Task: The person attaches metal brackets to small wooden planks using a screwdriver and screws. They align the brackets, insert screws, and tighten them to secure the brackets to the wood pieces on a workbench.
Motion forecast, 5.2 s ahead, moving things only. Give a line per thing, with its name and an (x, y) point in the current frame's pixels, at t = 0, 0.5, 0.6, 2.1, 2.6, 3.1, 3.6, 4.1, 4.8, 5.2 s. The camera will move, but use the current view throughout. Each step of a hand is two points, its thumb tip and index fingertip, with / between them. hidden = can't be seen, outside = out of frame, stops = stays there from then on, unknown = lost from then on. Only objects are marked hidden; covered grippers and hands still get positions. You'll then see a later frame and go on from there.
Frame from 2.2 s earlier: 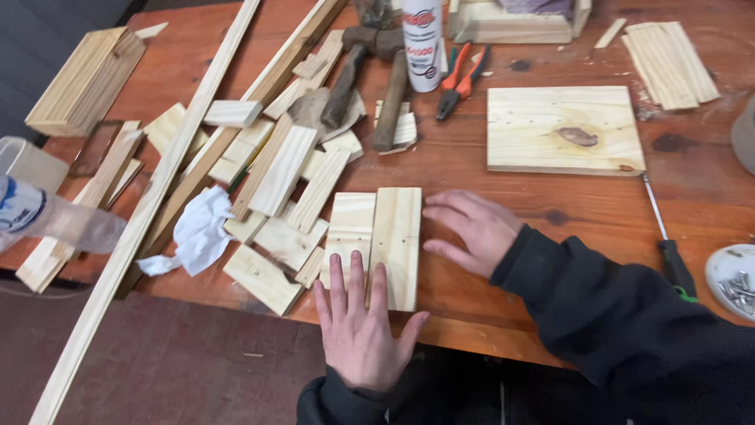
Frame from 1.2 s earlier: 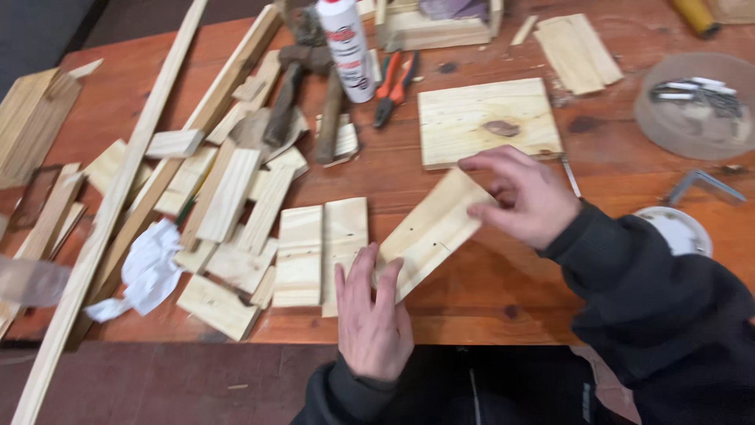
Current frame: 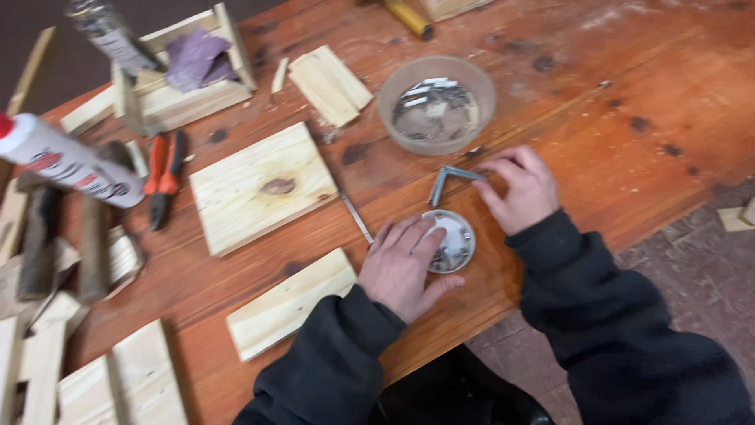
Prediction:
small pine plank with pilot holes: (293, 303) (293, 303) (293, 303) (285, 285) (283, 283) (282, 285) (285, 292) (273, 310) stops
metal L-shaped bracket: hidden (448, 171) (449, 170) (309, 291) (307, 298) (296, 300) (300, 307) (297, 310) (290, 311) (287, 314)
left hand: (461, 280)/(445, 233) (488, 263)/(446, 197) (488, 266)/(444, 197) (290, 326)/(254, 277) (277, 313)/(261, 294) (272, 312)/(259, 294) (282, 328)/(272, 303) (284, 323)/(262, 287) (286, 313)/(277, 289) (286, 314)/(277, 294)
right hand: (475, 184)/(477, 170) (483, 183)/(485, 172) (484, 183)/(486, 174) (306, 316)/(301, 296) (307, 310)/(296, 310) (297, 308)/(291, 298) (299, 316)/(296, 312) (303, 315)/(290, 289) (296, 319)/(289, 308) (296, 319)/(285, 311)

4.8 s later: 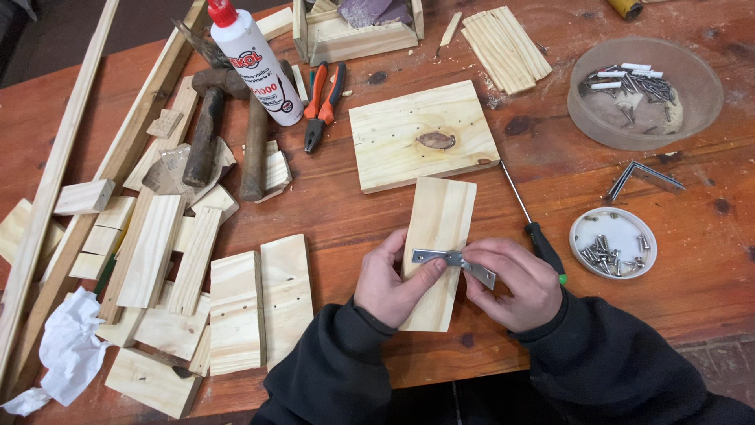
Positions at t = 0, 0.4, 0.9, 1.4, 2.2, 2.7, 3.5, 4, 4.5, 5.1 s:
small pine plank with pilot holes: (435, 251) (435, 254) (434, 254) (432, 254) (492, 231) (491, 245) (480, 241) (471, 235) (478, 241) (486, 245)
metal L-shaped bracket: (457, 260) (456, 261) (454, 261) (451, 260) (514, 236) (512, 248) (495, 242) (494, 237) (501, 243) (510, 248)
small silver screw: hidden hidden hidden hidden hidden hidden hidden (627, 274) (621, 287) (584, 272)
left hand: (449, 260)/(436, 234) (449, 261)/(436, 240) (446, 262)/(437, 240) (444, 261)/(433, 241) (503, 238)/(493, 215) (501, 249)/(493, 231) (490, 242)/(478, 224) (487, 238)/(472, 221) (489, 242)/(476, 224) (497, 249)/(489, 229)
right hand: (462, 269)/(461, 256) (464, 268)/(460, 257) (460, 268)/(458, 257) (460, 269)/(456, 256) (624, 253)/(623, 246) (598, 248)/(601, 243) (530, 234)/(524, 239) (622, 275)/(622, 274) (632, 294)/(627, 289) (605, 271)/(598, 265)

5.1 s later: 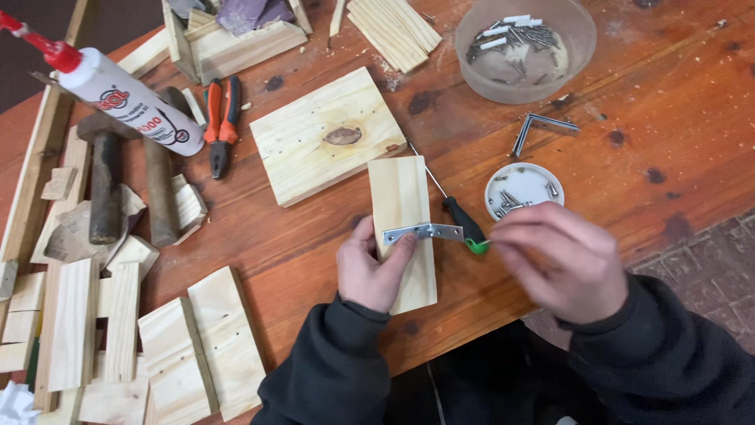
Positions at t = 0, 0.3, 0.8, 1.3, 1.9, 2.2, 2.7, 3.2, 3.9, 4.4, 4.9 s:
small pine plank with pilot holes: (402, 233) (402, 232) (400, 231) (401, 233) (402, 235) (385, 232) (344, 241) (325, 259) (329, 256) (324, 259) (323, 262)
metal L-shaped bracket: (425, 230) (415, 233) (398, 236) (398, 237) (402, 237) (408, 228) (368, 241) (347, 267) stops
screwdriver with black and green handle: (447, 199) (447, 199) (447, 199) (447, 199) (447, 199) (447, 199) (456, 210) (474, 269) (448, 282) stops
small silver screw: (484, 242) (419, 232) hidden hidden hidden (403, 227) (365, 241) (343, 267) (354, 269) stops
left hand: (412, 235)/(403, 216) (410, 236)/(402, 218) (410, 237)/(403, 219) (411, 239)/(402, 222) (413, 238)/(400, 218) (396, 234)/(380, 215) (351, 241)/(337, 225) (327, 271)/(322, 248) (330, 278)/(318, 261) (324, 278)/(324, 262) (325, 277)/(327, 259)
right hand: (501, 236)/(493, 232) (434, 225)/(417, 206) (418, 230)/(410, 225) (421, 239)/(414, 236) (419, 238)/(418, 232) (436, 242)/(437, 216) (462, 245)/(464, 212) (488, 284)/(477, 251) (473, 296)/(448, 278) (481, 298)/(455, 279) (473, 299)/(451, 277)

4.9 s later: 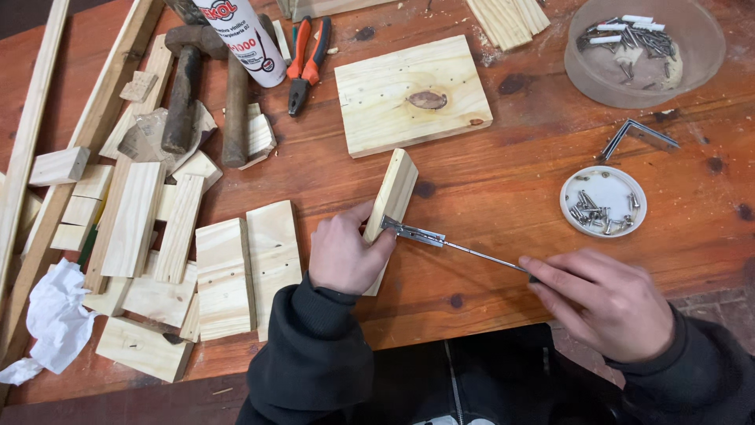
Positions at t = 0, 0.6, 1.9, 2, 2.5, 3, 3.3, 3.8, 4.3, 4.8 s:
screwdriver with black and green handle: (516, 268) (514, 260) (522, 254) (526, 252) (522, 250) (523, 253) (519, 252) (520, 239) (522, 242) (519, 251)
left hand: (389, 232)/(390, 217) (391, 232)/(392, 204) (392, 226)/(399, 210) (394, 228)/(402, 207) (390, 227)/(400, 209) (392, 219)/(399, 212) (392, 216)/(398, 213) (388, 221)/(397, 212) (388, 212)/(400, 212) (386, 209)/(397, 221)
right hand: (537, 287)/(521, 261) (539, 282)/(524, 262) (536, 277)/(534, 242) (547, 267)/(549, 249) (549, 258)/(544, 244) (545, 265)/(548, 248) (537, 268)/(558, 247) (542, 249)/(543, 234) (552, 240)/(546, 230) (544, 247)/(548, 239)

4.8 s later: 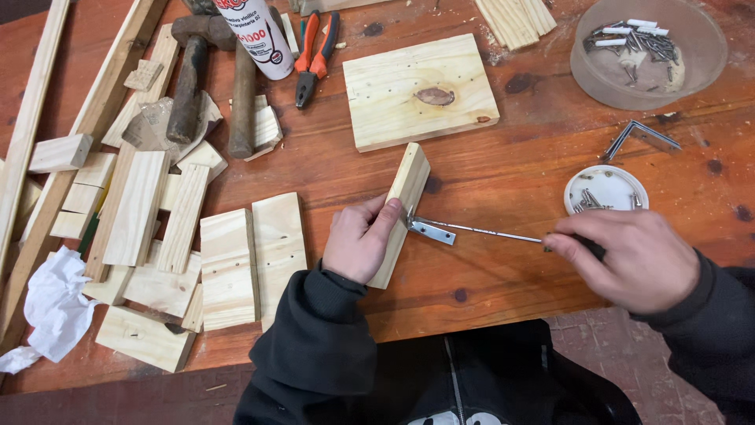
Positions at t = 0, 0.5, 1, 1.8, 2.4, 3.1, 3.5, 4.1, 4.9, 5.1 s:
screwdriver with black and green handle: (534, 240) (535, 237) (522, 243) (513, 243) (523, 242) (511, 254) (520, 261) (509, 261) (574, 231) (558, 216)
left hand: (395, 201)/(405, 214) (396, 203)/(404, 220) (404, 206)/(409, 205) (402, 211)/(408, 207) (402, 211)/(410, 208) (403, 212)/(410, 213) (405, 217)/(412, 213) (409, 218)/(415, 214) (415, 222)/(407, 220) (405, 234)/(396, 219)
right hand: (551, 241)/(555, 233) (551, 238)/(560, 227) (577, 248)/(534, 242) (576, 259)/(520, 238) (558, 248)/(539, 243) (544, 269)/(520, 251) (530, 280)/(506, 263) (537, 284)/(512, 251) (574, 250)/(575, 221) (548, 229)/(558, 213)

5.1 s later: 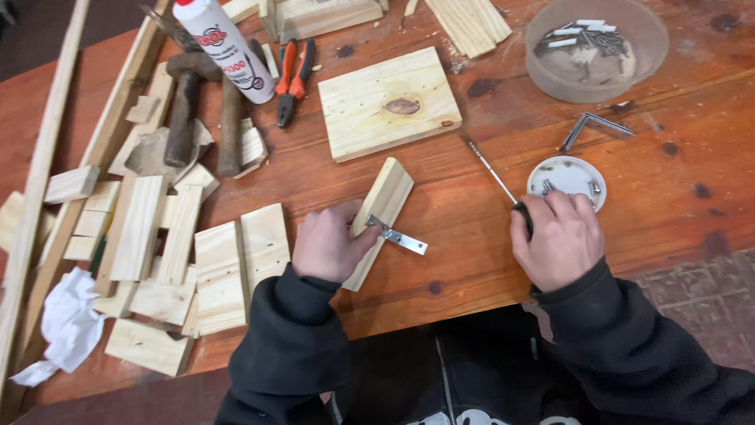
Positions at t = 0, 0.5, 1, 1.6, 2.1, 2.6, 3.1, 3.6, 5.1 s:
small pine plank with pilot holes: (377, 221) (448, 211) (496, 211) (481, 216) (481, 222) (481, 224) (461, 214) (387, 185) (385, 187)
metal L-shaped bracket: (393, 235) (461, 224) (507, 223) (488, 225) (476, 228) (474, 226) (477, 230) (402, 213) (401, 218)
screwdriver with black and green handle: (516, 203) (486, 140) (486, 140) (486, 140) (486, 140) (486, 140) (486, 140) (520, 199) (495, 240)
small silver screw: hidden (458, 219) (505, 218) hidden hidden hidden hidden hidden hidden
small silver screw: hidden hidden hidden (490, 218) (475, 230) (472, 229) (457, 216) (387, 205) (390, 210)
left hand: (376, 230)/(369, 217) (448, 220)/(445, 203) (503, 216)/(501, 200) (489, 221)/(494, 206) (479, 239)/(480, 213) (477, 240)/(478, 216) (456, 226)/(459, 203) (378, 212)/(381, 195) (379, 212)/(385, 195)
right hand: (512, 217)/(521, 201) (574, 200)/(585, 186) (565, 202)/(564, 193) (503, 215)/(497, 212) (482, 228)/(485, 231) (477, 227)/(477, 229) (482, 223)/(501, 209) (525, 225)/(531, 185) (519, 238)/(495, 239)

